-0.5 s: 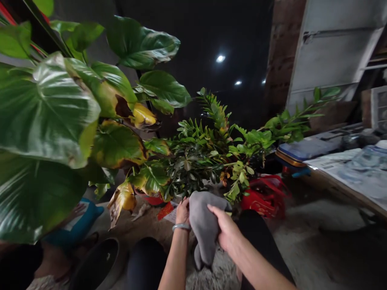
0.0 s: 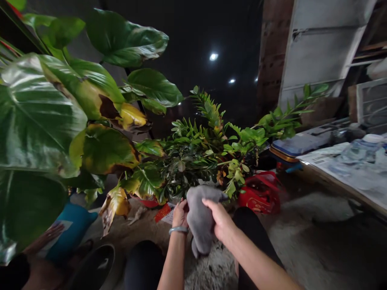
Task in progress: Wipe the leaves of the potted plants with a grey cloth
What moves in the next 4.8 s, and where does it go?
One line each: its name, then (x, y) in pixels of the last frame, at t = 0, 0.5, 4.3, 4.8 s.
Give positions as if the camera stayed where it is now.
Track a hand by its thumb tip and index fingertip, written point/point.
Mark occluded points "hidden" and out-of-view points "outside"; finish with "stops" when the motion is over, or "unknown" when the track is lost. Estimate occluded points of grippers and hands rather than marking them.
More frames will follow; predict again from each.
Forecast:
grey cloth: (202, 214) (200, 200) (168, 195) (153, 191)
right hand: (202, 197)/(204, 200) (200, 191)/(201, 193) (169, 194)/(172, 192) (154, 194)/(159, 191)

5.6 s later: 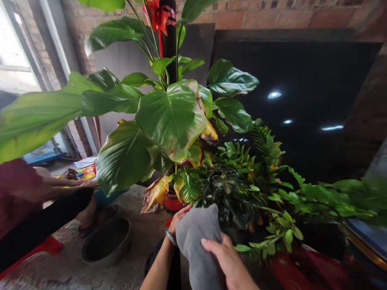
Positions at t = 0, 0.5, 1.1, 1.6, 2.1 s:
grey cloth: (198, 242) (205, 253) (218, 244) (224, 254) (242, 257)
right hand: (205, 237)/(206, 231) (213, 250)/(213, 244) (222, 241)/(222, 237) (234, 247)/(235, 247) (248, 235)/(245, 239)

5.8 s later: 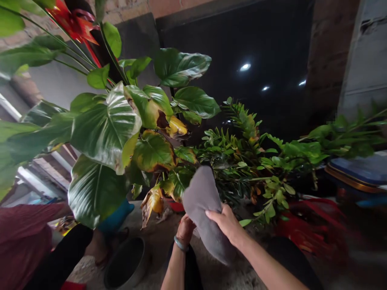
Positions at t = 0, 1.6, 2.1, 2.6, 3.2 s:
grey cloth: (206, 209) (249, 181) (261, 195) (261, 209) (256, 203)
right hand: (206, 215)/(203, 211) (249, 185)/(247, 182) (256, 189)/(250, 189) (255, 198)/(252, 199) (253, 195)/(251, 194)

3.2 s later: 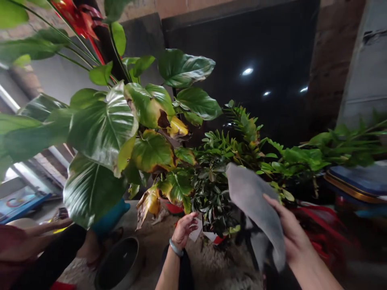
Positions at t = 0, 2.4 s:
grey cloth: (255, 208) (182, 200)
right hand: (253, 200)/(250, 199) (183, 204)/(186, 202)

